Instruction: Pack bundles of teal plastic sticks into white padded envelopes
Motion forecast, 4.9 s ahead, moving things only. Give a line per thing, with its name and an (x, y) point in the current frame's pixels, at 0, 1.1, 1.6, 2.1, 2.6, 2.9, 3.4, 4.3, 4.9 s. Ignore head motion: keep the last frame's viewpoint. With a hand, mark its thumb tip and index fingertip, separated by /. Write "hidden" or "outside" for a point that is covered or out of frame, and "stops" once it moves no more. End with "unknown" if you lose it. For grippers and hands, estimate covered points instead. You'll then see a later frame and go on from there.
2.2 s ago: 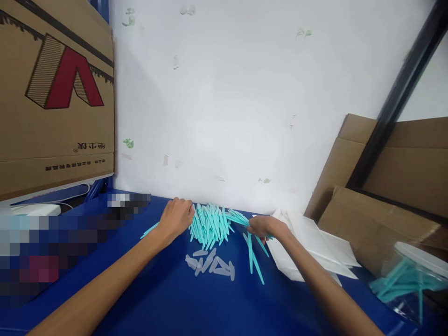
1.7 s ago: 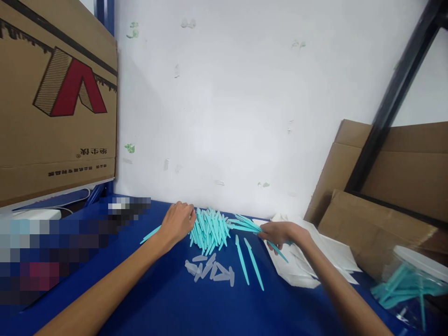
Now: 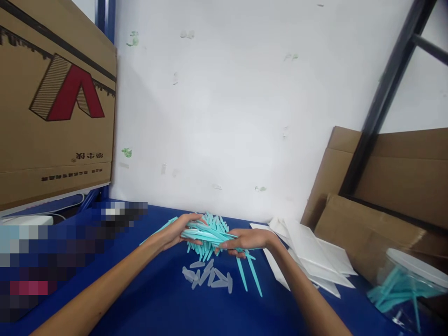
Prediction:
bundle of teal plastic sticks: (210, 236) (215, 234) (213, 233) (208, 230) (210, 208) (177, 196) (170, 223) (176, 227) (181, 224)
left hand: (205, 214)/(208, 225) (214, 223)/(207, 221) (213, 227)/(209, 222) (193, 199)/(197, 203) (202, 199)/(214, 202) (183, 167)/(192, 167) (191, 183)/(186, 190) (201, 196)/(199, 201) (201, 200)/(198, 204)

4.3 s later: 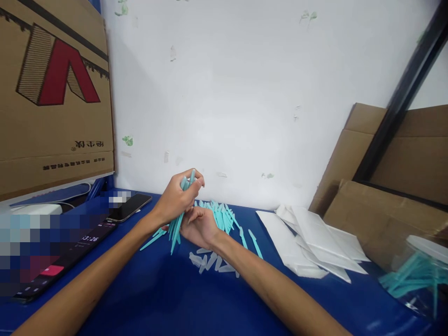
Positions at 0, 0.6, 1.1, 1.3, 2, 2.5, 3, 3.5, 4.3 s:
bundle of teal plastic sticks: (179, 215) (184, 211) (185, 219) (185, 217) (185, 215) (190, 201) (224, 224) (225, 224) (229, 223)
left hand: (204, 182)/(203, 187) (205, 187)/(202, 191) (206, 195)/(204, 197) (195, 185)/(199, 198) (191, 186)/(197, 191) (176, 177)/(189, 185) (228, 240)/(233, 218) (213, 218)/(228, 218) (211, 219)/(231, 215)
right hand: (190, 221)/(184, 212) (165, 222)/(174, 214) (166, 235)/(172, 220) (166, 232)/(172, 223) (166, 235)/(172, 230) (181, 211)/(186, 216) (234, 229)/(232, 223) (228, 228)/(228, 228) (231, 229)/(234, 234)

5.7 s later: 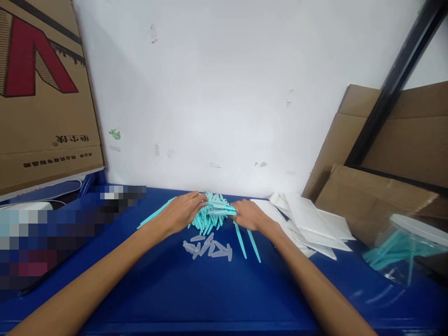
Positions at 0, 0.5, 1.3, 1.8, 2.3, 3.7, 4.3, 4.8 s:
left hand: (207, 204)/(208, 205) (209, 211)/(199, 213) (171, 206)/(173, 202) (200, 196)/(200, 201) (206, 199)/(207, 202) (211, 211)/(207, 205) (209, 206)/(202, 206) (212, 221)/(207, 222)

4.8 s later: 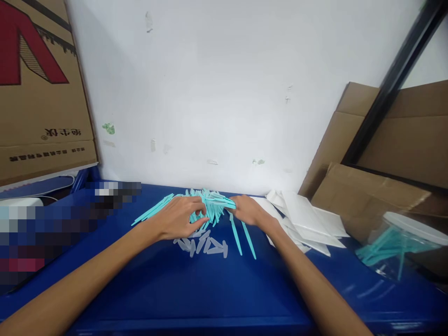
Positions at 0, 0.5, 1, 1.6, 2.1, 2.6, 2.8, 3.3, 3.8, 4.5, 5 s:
left hand: (208, 218)/(203, 219) (197, 202)/(207, 205) (195, 200)/(205, 201) (208, 212)/(211, 207) (199, 206)/(211, 206) (207, 221)/(204, 224) (204, 208)/(202, 215) (210, 212)/(210, 199) (203, 206)/(215, 204) (203, 199)/(205, 193) (210, 212)/(213, 199)
right hand: (228, 205)/(234, 213) (216, 217)/(226, 220) (219, 217)/(232, 217) (224, 211)/(233, 214) (218, 219)/(229, 218) (224, 209)/(236, 213) (223, 211)/(231, 216) (221, 213)/(227, 218) (220, 214)/(228, 217) (221, 213)/(232, 215) (219, 214)/(228, 218)

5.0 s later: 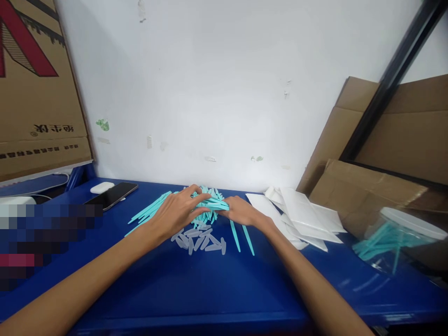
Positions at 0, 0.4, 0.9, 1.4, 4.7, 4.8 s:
left hand: (208, 209)/(211, 196) (209, 209)/(211, 198) (209, 208)/(212, 202) (200, 203)/(211, 203) (163, 190)/(166, 184) (155, 190)/(161, 185)

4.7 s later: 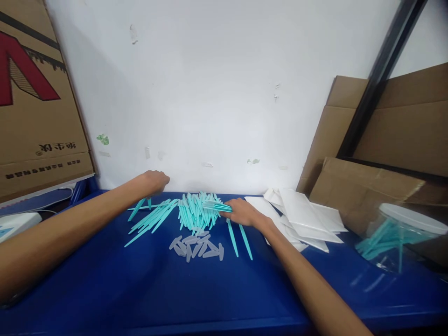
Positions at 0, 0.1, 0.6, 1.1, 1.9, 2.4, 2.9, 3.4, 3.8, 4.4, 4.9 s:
bundle of teal plastic sticks: (221, 207) (221, 207) (221, 208) (221, 209) (220, 209) (221, 209) (221, 208) (218, 203) (209, 216) (207, 215) (204, 217)
small bunch of teal plastic sticks: (139, 205) (141, 205) (137, 197) (124, 215) (125, 225) (135, 219) (141, 216) stops
left hand: (162, 199)/(164, 193) (154, 199)/(160, 194) (151, 187)/(156, 186) (145, 204)/(156, 202) (139, 221)/(147, 216) unknown
right hand: (221, 213)/(228, 217) (221, 213)/(229, 217) (221, 214)/(227, 216) (222, 214)/(227, 216) (220, 214)/(228, 217) (220, 215)/(228, 218) (220, 213)/(227, 217) (217, 207)/(223, 210) (216, 219)/(216, 213) (213, 220)/(216, 215) (207, 221)/(207, 212)

